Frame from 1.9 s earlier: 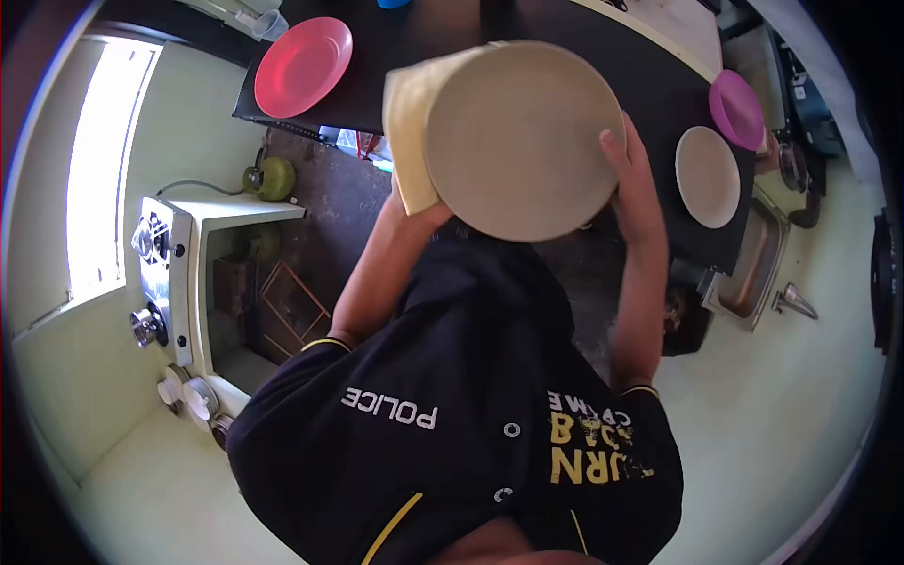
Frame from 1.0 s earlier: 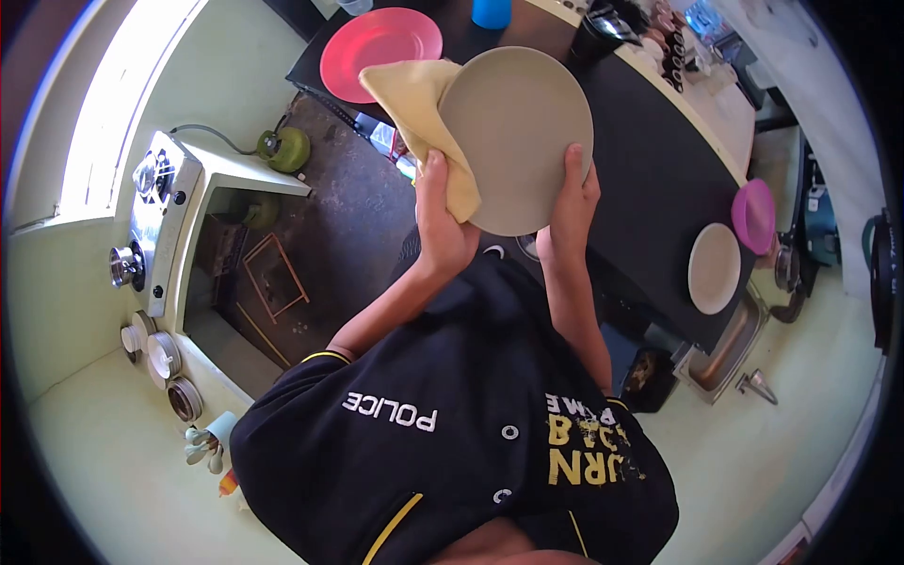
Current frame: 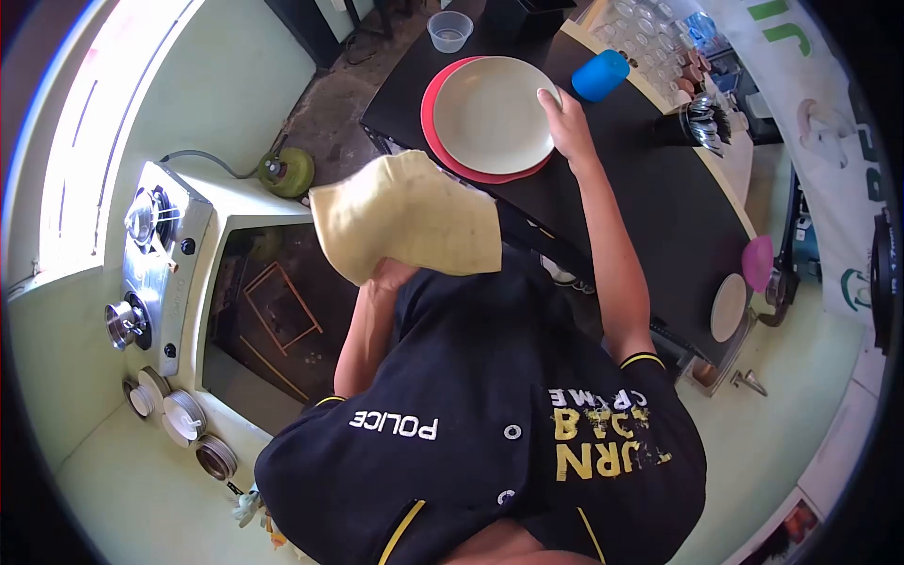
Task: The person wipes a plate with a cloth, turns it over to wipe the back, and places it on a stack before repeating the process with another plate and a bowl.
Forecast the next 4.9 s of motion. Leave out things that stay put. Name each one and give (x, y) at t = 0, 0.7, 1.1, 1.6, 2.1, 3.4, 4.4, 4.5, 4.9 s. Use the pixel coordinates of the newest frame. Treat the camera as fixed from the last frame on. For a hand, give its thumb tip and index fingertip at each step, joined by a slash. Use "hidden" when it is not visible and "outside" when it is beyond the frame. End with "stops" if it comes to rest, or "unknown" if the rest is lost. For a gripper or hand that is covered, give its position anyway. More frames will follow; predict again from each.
beige plate: (497, 114) (498, 113) (490, 113) (499, 114) (523, 121) stops
yellow cloth: (404, 219) (448, 196) (464, 199) (464, 192) (458, 207) hidden hidden hidden hidden
left hand: (353, 200)/(413, 170) (425, 144)/(421, 124) (446, 153)/(429, 130) (451, 150)/(438, 119) (431, 159)/(435, 155) unknown
right hand: (541, 88)/(537, 89) (547, 97)/(551, 79) (531, 110)/(543, 81) (545, 114)/(562, 94) (592, 130)/(611, 115) (730, 374)/(734, 357) (728, 334)/(731, 330) stops

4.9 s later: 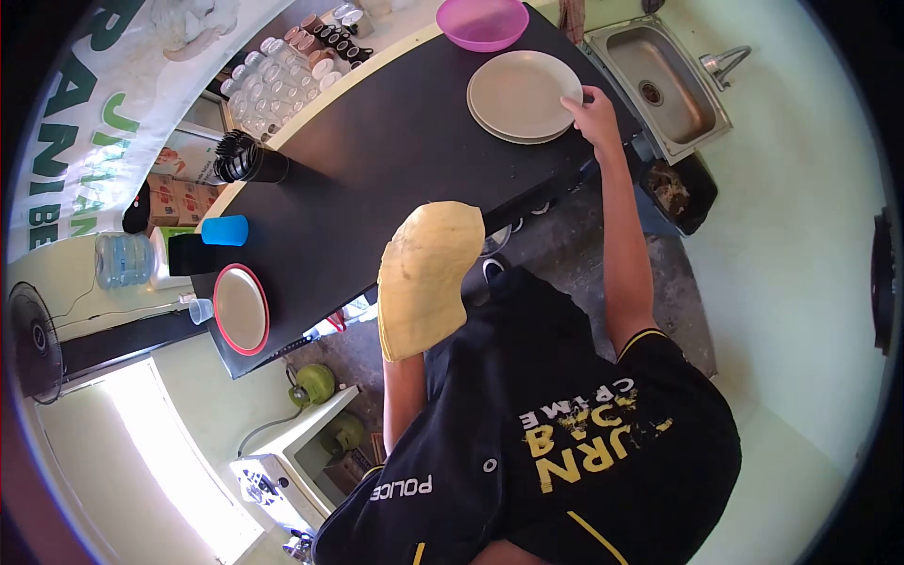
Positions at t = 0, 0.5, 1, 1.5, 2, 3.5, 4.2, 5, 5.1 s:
beige plate: (525, 93) (530, 92) (531, 86) (540, 79) (542, 53) (540, 86) (543, 94) (408, 219) (401, 227)
yellow cloth: hidden hidden hidden hidden hidden (406, 297) (406, 269) (358, 286) (355, 290)
right hand: (567, 99)/(574, 93) (576, 87)/(577, 84) (575, 68)/(576, 65) (575, 58)/(577, 57) (586, 45)/(580, 27) (577, 78)/(570, 60) (597, 92)/(588, 84) (445, 190)/(437, 187) (431, 193)/(426, 191)

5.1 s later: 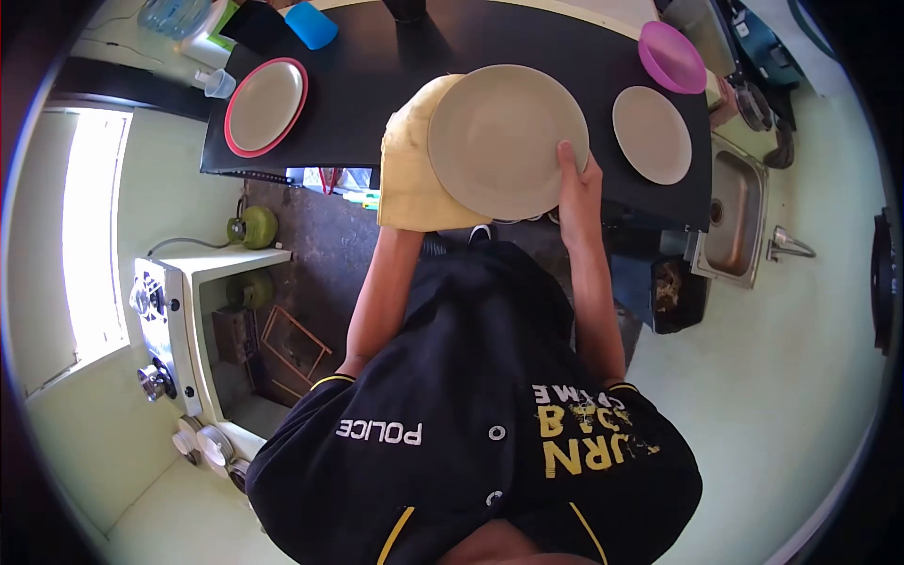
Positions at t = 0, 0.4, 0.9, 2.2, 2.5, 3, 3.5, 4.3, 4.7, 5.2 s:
beige plate: (507, 143) (484, 157) (491, 198) (489, 126) (463, 142) (451, 181) (464, 141) (421, 195) (380, 161) (333, 108)
yellow cloth: (412, 162) (391, 176) (411, 201) (394, 182) (393, 190) (362, 193) (376, 182) (358, 160) (360, 235) (373, 44)
left hand: (429, 150)/(427, 124) (450, 162)/(435, 118) (462, 191)/(464, 161) (375, 151)/(387, 123) (401, 161)/(413, 137) (385, 173)/(377, 149) (371, 163)/(387, 138) (389, 179)/(389, 150) (390, 163)/(384, 134) (365, 116)/(365, 89)
right hand: (566, 140)/(552, 134) (531, 129)/(520, 128) (502, 148)/(489, 145) (553, 107)/(542, 106) (527, 147)/(521, 136) (514, 132)/(482, 148) (526, 125)/(499, 128) (465, 157)/(456, 173) (442, 129)/(431, 135) (391, 90)/(381, 107)

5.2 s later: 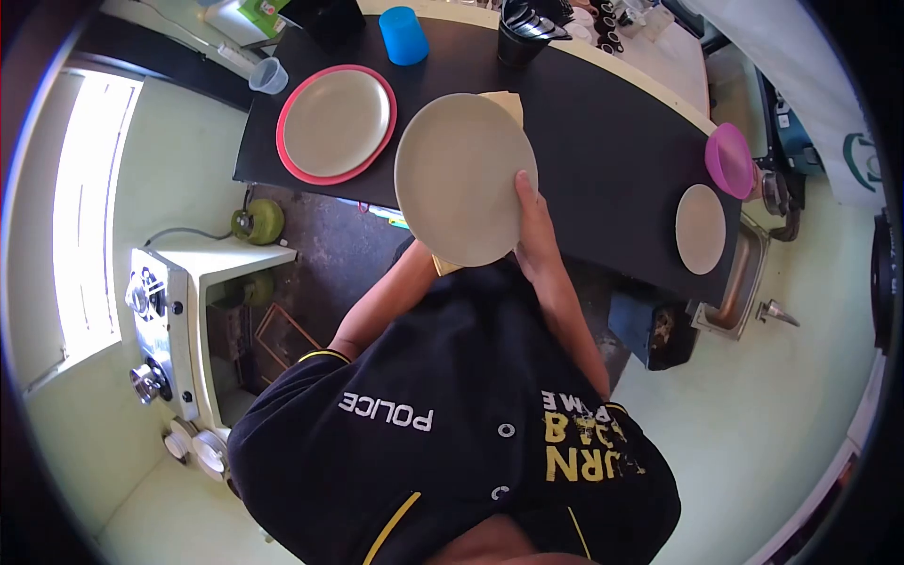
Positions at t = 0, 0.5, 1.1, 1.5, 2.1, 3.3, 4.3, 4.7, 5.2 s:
beige plate: (466, 179) (469, 176) (486, 154) (490, 146) (490, 146) (490, 146) (487, 162) (495, 155) (495, 157)
yellow cloth: (506, 105) (392, 118) (361, 142) (367, 152) (406, 217) (502, 198) (486, 110) (471, 156) (525, 197)
left hand: (486, 187)/(485, 152) (451, 111)/(469, 78) (341, 119)/(375, 98) (321, 124)/(365, 112) (364, 133)/(425, 160) (454, 180)/(480, 169) (460, 185)/(442, 152) stops
right hand: (524, 171)/(493, 173) (528, 178)/(507, 194) (542, 172)/(526, 202) (558, 175)/(555, 206) (446, 214)/(446, 201) (542, 178)/(480, 167) (506, 129)/(502, 110) (469, 166)/(454, 157) (532, 198)/(521, 198)

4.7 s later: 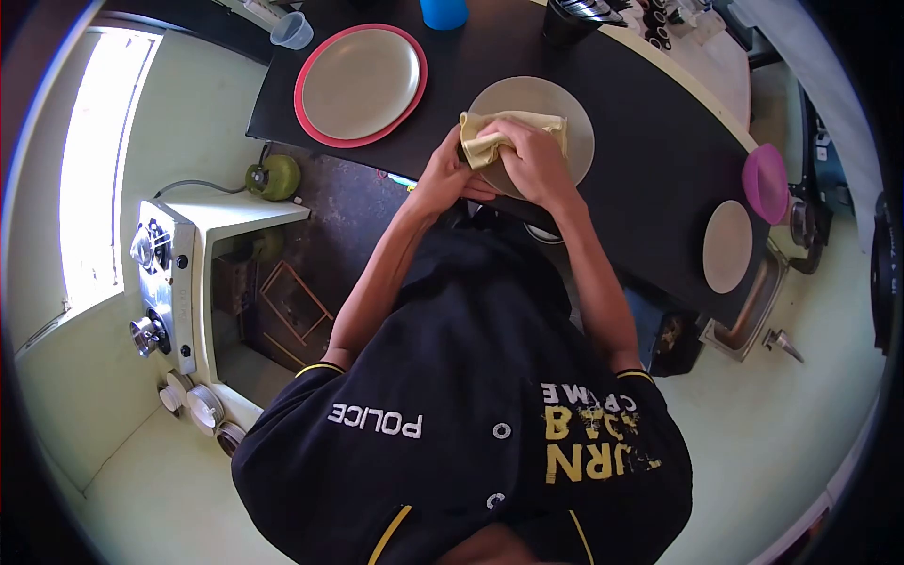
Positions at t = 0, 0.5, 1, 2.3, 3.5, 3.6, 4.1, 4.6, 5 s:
yellow cloth: (503, 134) (557, 186) (550, 116) (577, 115) (503, 142) (505, 151) (525, 176) (585, 131) (526, 104)
left hand: (486, 159)/(477, 124) (484, 158)/(472, 126) (492, 158)/(473, 126) (492, 159)/(474, 129) (444, 127)/(484, 134) (454, 130)/(486, 137) (483, 141)/(480, 129) (492, 143)/(485, 130) (500, 150)/(484, 128)
right hand: (500, 144)/(485, 132) (564, 188)/(552, 186) (563, 126)/(545, 112) (576, 117)/(567, 109) (504, 153)/(492, 146) (508, 161)/(497, 155) (528, 194)/(516, 185) (609, 132)/(595, 121) (532, 117)/(519, 114)

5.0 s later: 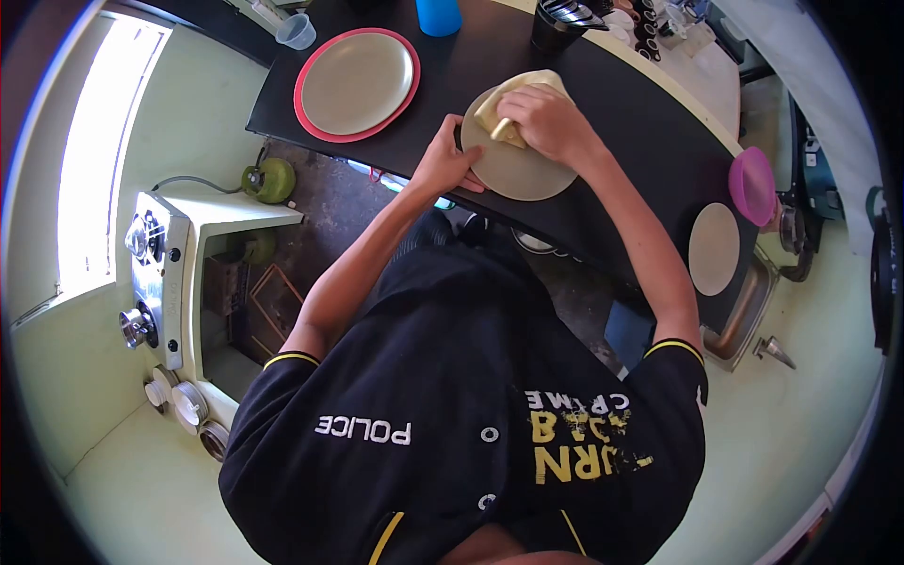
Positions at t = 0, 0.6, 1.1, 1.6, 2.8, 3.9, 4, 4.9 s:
beige plate: (523, 141) (529, 152) (531, 148) (523, 153) (521, 152) (549, 163) (547, 157) (563, 79)
yellow cloth: (511, 105) (519, 181) (524, 159) (574, 208) (400, 211) (477, 74) (477, 75) (468, 161)
left hand: (485, 148)/(471, 128) (481, 144)/(478, 135) (470, 131)/(488, 141) (472, 136)/(456, 137) (358, 179)/(408, 167) (481, 71)/(505, 54) (481, 77)/(516, 53) (455, 174)/(493, 122)
right hand: (517, 117)/(505, 114) (532, 178)/(523, 170) (501, 173)/(497, 170) (587, 214)/(578, 194) (559, 175)/(582, 174) (597, 182)/(587, 172) (596, 177)/(585, 168) (614, 115)/(596, 97)

